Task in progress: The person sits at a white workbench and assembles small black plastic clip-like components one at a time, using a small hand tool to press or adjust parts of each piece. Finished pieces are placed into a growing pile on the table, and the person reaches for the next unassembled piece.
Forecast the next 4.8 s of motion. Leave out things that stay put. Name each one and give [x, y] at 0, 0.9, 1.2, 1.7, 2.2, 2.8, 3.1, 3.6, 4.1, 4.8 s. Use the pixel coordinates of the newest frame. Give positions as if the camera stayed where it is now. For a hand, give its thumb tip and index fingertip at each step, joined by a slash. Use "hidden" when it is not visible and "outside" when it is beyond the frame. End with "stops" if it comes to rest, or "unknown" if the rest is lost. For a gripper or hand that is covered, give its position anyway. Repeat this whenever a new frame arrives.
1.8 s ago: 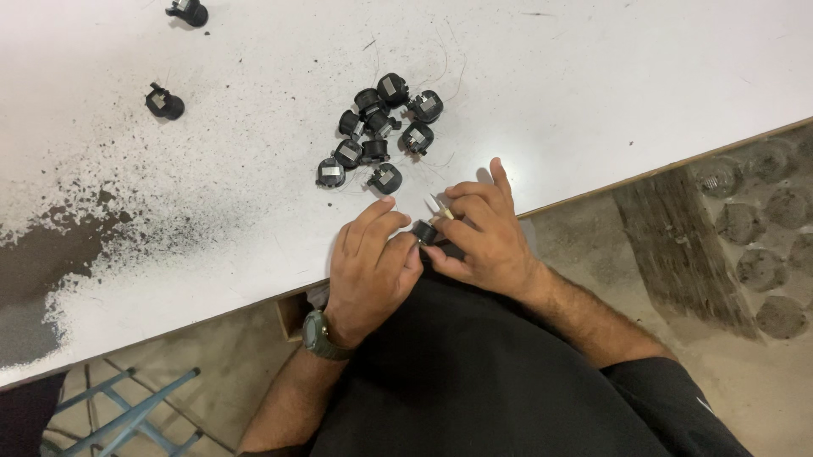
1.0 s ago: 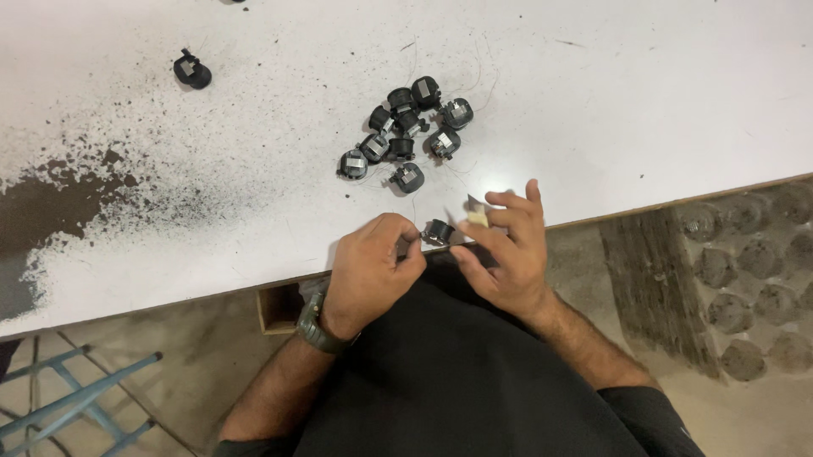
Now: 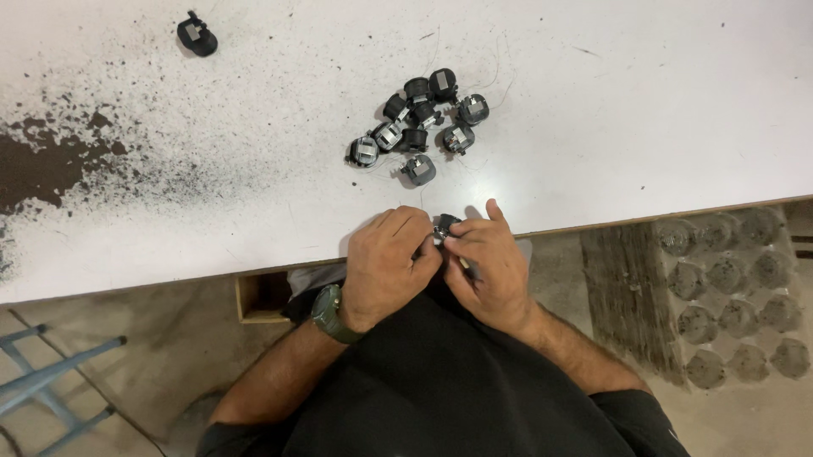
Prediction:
small craft knife: [461, 263] [452, 201] [461, 205] [465, 207] [464, 254] [457, 256] [461, 262] [459, 263] [469, 232] [460, 208]
black plastic spool part: [445, 227] [542, 160] stops
black plastic spool part: [419, 169] [440, 224] [441, 223] [446, 223] [442, 224] [443, 222] [440, 223] [440, 225] [442, 220] [437, 225]
left hand: [427, 235]/[424, 228] [431, 236]/[430, 218] [408, 231]/[406, 225] [431, 232]/[438, 220] [428, 238]/[424, 229] [433, 239]/[432, 237] [426, 237]/[422, 228] [425, 240]/[427, 230] [419, 238]/[406, 216] [420, 238]/[419, 231]
right hand: [452, 254]/[454, 245] [436, 243]/[442, 211] [438, 242]/[449, 214] [441, 240]/[457, 215] [455, 251]/[460, 242] [449, 253]/[454, 246] [449, 255]/[454, 250] [447, 252]/[451, 249] [463, 244]/[458, 236] [439, 243]/[453, 220]

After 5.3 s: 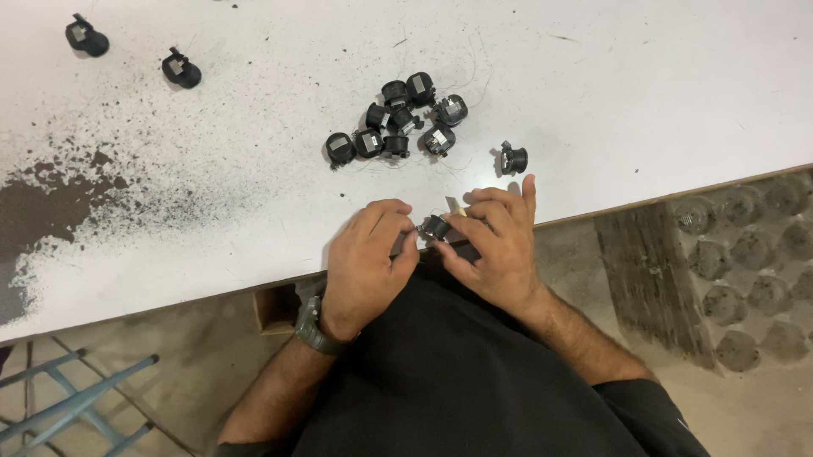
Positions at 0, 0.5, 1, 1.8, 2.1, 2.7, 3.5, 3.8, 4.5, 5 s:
small craft knife: [456, 207] [460, 261] [464, 256] [494, 187] [464, 195] [472, 200] [466, 259] [465, 258] [459, 259] [460, 263]
black plastic spool part: [433, 228] [438, 231] [443, 229] [492, 166] [480, 144] stops
black plastic spool part: [395, 146] [395, 146] [395, 146] [451, 187] [447, 226] [448, 223] [444, 225] stops
left hand: [412, 236]/[406, 225] [424, 240]/[416, 239] [431, 236]/[425, 234] [443, 202]/[451, 176] [433, 240]/[439, 220] [441, 242]/[432, 229] [431, 238]/[432, 225] [429, 241]/[431, 231] stops
right hand: [440, 245]/[448, 220] [447, 255]/[452, 247] [457, 249]/[459, 242] [498, 210]/[485, 196] [450, 242]/[454, 209] [452, 241]/[461, 213] [457, 253]/[460, 247] [455, 253]/[458, 245] [450, 252]/[453, 248] [449, 249]/[450, 249]

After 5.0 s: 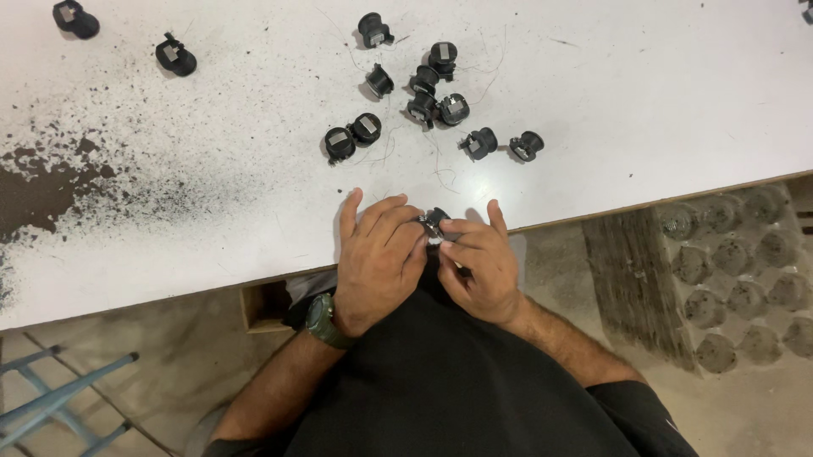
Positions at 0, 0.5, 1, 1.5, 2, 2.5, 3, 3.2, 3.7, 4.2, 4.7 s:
small craft knife: [455, 263] [470, 206] [455, 203] [457, 206] [459, 262] [459, 263] [488, 201] [449, 207] [442, 200] [449, 199] [453, 199]
black plastic spool part: [434, 223] [434, 220] [434, 225] [435, 227] [442, 230] [443, 230] [510, 156] stops
black plastic spool part: [339, 143] [339, 143] [339, 143] [339, 143] [339, 143] [339, 143] [341, 143] [370, 185] [433, 226] stops
left hand: [422, 238]/[420, 231] [413, 234]/[407, 209] [411, 234]/[412, 224] [414, 228]/[409, 218] [426, 240]/[419, 238] [426, 241]/[421, 238] [359, 154]/[339, 133] [391, 184]/[376, 177] [416, 245]/[423, 211] [411, 257]/[404, 247] [404, 209]/[400, 204]
right hand: [444, 249]/[446, 249] [461, 236]/[459, 222] [435, 240]/[447, 219] [437, 244]/[448, 221] [447, 254]/[453, 248] [449, 255]/[453, 248] [488, 216]/[482, 209] [450, 236]/[444, 219] [425, 243]/[434, 211] [425, 236]/[441, 210] [427, 235]/[444, 209]

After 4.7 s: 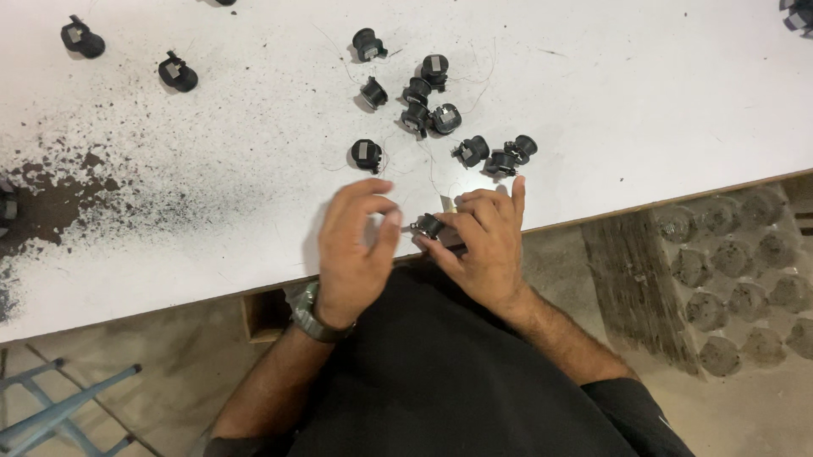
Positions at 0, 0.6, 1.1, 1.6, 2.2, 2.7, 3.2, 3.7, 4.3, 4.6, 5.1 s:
small craft knife: [448, 206] [452, 256] [451, 258] [452, 261] [451, 268] [448, 235] [445, 201] [447, 212] [447, 216] [455, 231] [451, 261]
left hand: [401, 216]/[396, 211] [417, 247]/[413, 235] [416, 250]/[417, 242] [416, 240]/[412, 234] [412, 244]/[414, 234] [409, 246]/[412, 236] [414, 237]/[412, 218] [411, 248]/[410, 240] [406, 236]/[403, 228] [408, 242]/[403, 238] [416, 249]/[412, 244]
right hand: [424, 241]/[440, 216] [445, 255]/[450, 245] [440, 252]/[442, 245] [441, 253]/[444, 250] [436, 256]/[437, 253] [434, 253]/[433, 249] [431, 245]/[441, 212] [431, 246]/[441, 222] [429, 251]/[439, 228] [444, 251]/[446, 242] [438, 254]/[444, 246]

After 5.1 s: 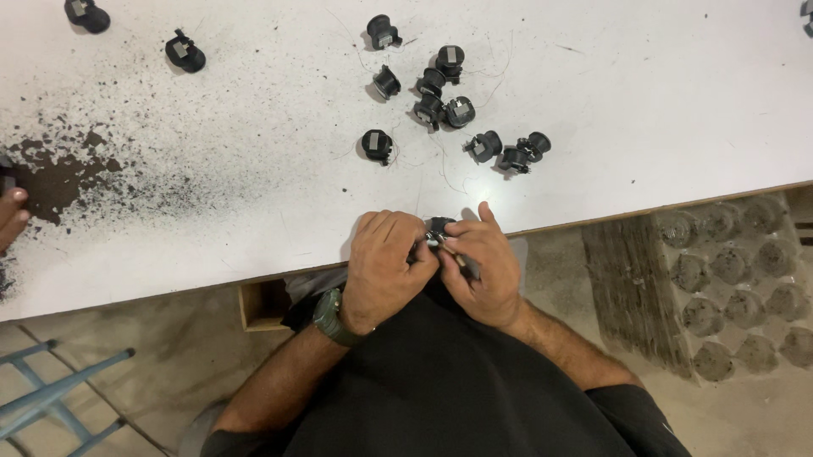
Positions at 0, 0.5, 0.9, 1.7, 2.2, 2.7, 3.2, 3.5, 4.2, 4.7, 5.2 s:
small craft knife: [456, 258] [486, 202] [474, 197] [452, 188] [468, 195] [454, 245] [455, 246] [454, 257] [454, 184] [451, 199] [453, 201]
black plastic spool part: [536, 143] [536, 143] [574, 114] [615, 82] stops
black plastic spool part: [438, 231] [478, 183] [507, 156] [565, 102] stops
black plastic spool part: [377, 145] [377, 145] [374, 143] [429, 209] [433, 212] [433, 212] [433, 211] [432, 212] [434, 208] [432, 213] [433, 216]
left hand: [421, 243]/[418, 238] [398, 216]/[394, 212] [385, 160]/[373, 123] [410, 236]/[433, 208] [417, 235]/[413, 221] [419, 233]/[419, 225] [420, 226]/[416, 222] [418, 228]/[418, 219] [418, 223]/[412, 196] [416, 231]/[419, 217] [414, 232]/[415, 222]
right hand: [442, 250]/[450, 242] [474, 205]/[479, 199] [499, 146]/[481, 133] [434, 232]/[444, 202] [444, 233]/[457, 210] [445, 243]/[448, 234] [444, 243]/[448, 237] [439, 244]/[441, 240] [439, 232]/[449, 198] [436, 229]/[445, 207] [435, 232]/[446, 213]

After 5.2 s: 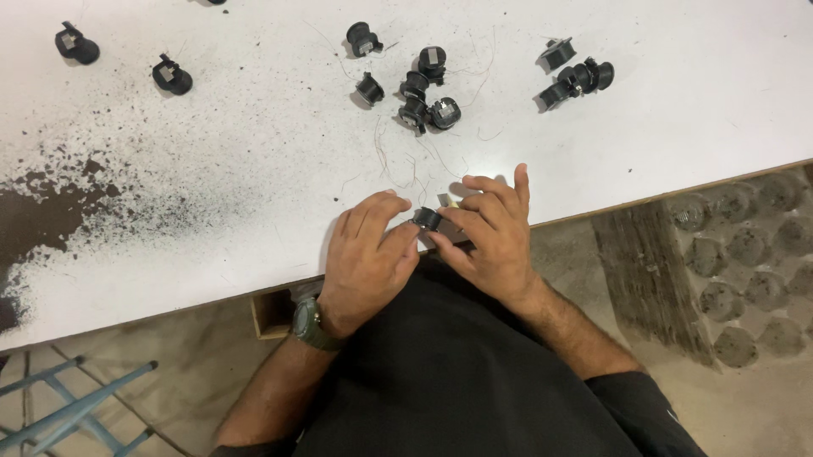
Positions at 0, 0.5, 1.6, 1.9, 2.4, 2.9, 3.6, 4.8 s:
small craft knife: [448, 202] [454, 195] [553, 160] [501, 171] [423, 187] [452, 194] [453, 246] [454, 262]
black plastic spool part: [427, 218] [430, 219] [644, 106] stops
black plastic spool part: [413, 113] [413, 113] [410, 105] [390, 141] [398, 222] [432, 219] stops
left hand: [410, 235]/[410, 225] [411, 228]/[404, 224] [397, 144]/[421, 109] [386, 157]/[385, 133] [395, 232]/[389, 204] [421, 240]/[420, 221] [419, 240]/[415, 228] [416, 238]/[417, 228]
right hand: [434, 233]/[443, 214] [446, 232]/[453, 213] [539, 172]/[548, 158] [431, 236]/[417, 225] [422, 242]/[417, 206] [436, 236]/[445, 208] [447, 248]/[452, 236] [441, 245]/[438, 244]

